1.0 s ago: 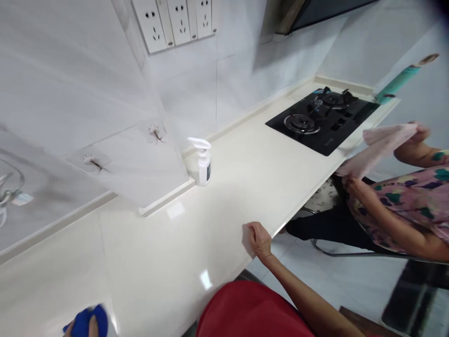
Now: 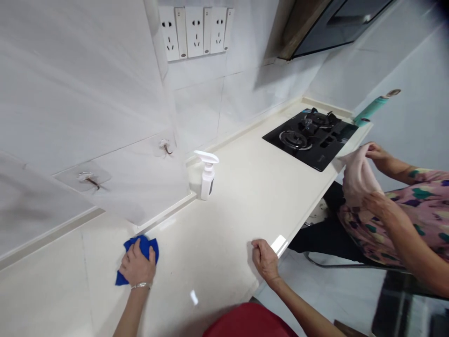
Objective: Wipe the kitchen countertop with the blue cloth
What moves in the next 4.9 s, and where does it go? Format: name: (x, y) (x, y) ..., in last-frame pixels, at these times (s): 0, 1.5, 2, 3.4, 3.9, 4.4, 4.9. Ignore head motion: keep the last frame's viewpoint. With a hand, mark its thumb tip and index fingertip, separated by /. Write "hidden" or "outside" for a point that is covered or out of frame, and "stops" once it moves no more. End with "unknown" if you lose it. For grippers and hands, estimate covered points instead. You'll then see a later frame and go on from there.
blue cloth: (138, 257) (176, 229) (104, 303) (115, 219) (121, 251) (136, 315) (106, 252)
left hand: (148, 245)/(136, 239) (186, 227)/(184, 215) (118, 284)/(104, 279) (124, 212)/(121, 203) (133, 245)/(134, 234) (144, 314)/(152, 291) (118, 244)/(116, 234)
right hand: (259, 249)/(253, 247) (259, 249)/(252, 246) (257, 250)/(251, 248) (251, 260)/(251, 254) (249, 260)/(247, 253) (248, 260)/(246, 254) (250, 260)/(250, 253)

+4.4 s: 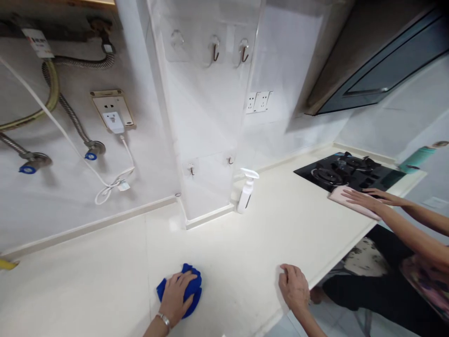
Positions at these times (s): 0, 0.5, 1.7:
blue cloth: (181, 289) (162, 234) (197, 256)
left hand: (187, 291)/(194, 274) (171, 229)/(170, 222) (207, 252)/(205, 240)

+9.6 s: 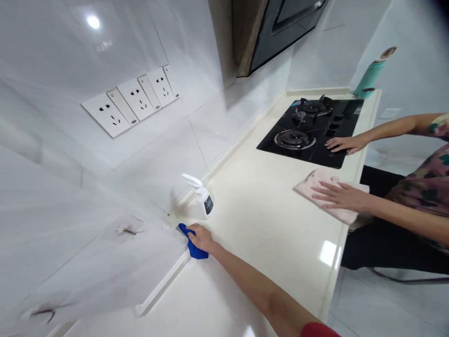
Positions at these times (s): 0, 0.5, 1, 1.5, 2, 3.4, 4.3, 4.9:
blue cloth: (194, 242) (179, 222) (202, 251) (233, 261) outside outside outside outside
right hand: (188, 233)/(184, 229) (175, 218)/(170, 216) (198, 250)/(193, 243) (232, 262)/(232, 243) outside outside outside outside

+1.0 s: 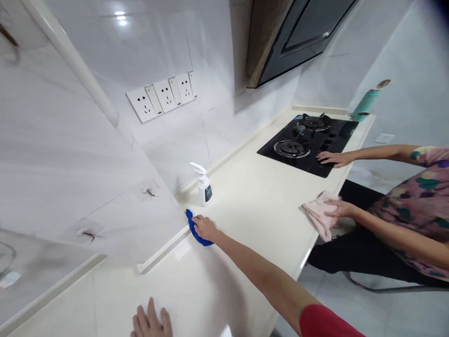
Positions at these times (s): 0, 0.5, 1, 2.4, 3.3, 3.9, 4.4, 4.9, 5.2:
blue cloth: (199, 229) (224, 241) (151, 318) outside outside outside outside outside outside
left hand: (161, 310)/(149, 301) (161, 317)/(153, 306) outside outside outside outside outside outside outside
right hand: (195, 228)/(191, 223) (222, 241)/(225, 227) outside/(146, 303) outside outside outside outside outside outside

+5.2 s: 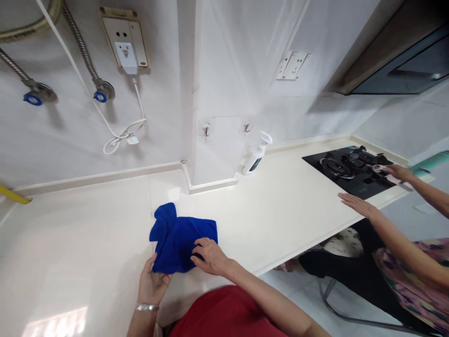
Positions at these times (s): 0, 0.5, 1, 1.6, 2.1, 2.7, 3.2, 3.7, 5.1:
blue cloth: (181, 242) (177, 234) (179, 241) (182, 225) (177, 186) (184, 239) (188, 223) (170, 210) (174, 175)
left hand: (160, 256)/(162, 253) (160, 233)/(153, 253) (167, 224)/(155, 238) (152, 209)/(139, 220) (144, 189)/(141, 195) (156, 271)/(164, 262) (183, 218)/(180, 209) (171, 213)/(174, 201) (179, 173)/(177, 172)
right hand: (192, 258)/(191, 256) (199, 211)/(192, 213) (189, 228)/(184, 247) (212, 191)/(208, 193) (211, 173)/(210, 166) (212, 248)/(208, 244) (241, 224)/(241, 215) (252, 241)/(250, 231) (267, 246)/(266, 233)

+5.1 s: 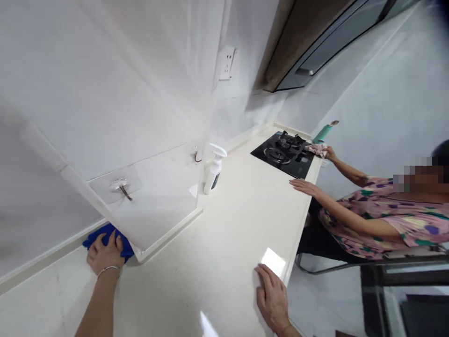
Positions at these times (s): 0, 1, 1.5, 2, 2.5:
blue cloth: (109, 243) (138, 316) (112, 247) (114, 260) outside
left hand: (117, 237)/(115, 233) (148, 318)/(142, 295) (120, 244)/(117, 235) (124, 258)/(121, 247) outside

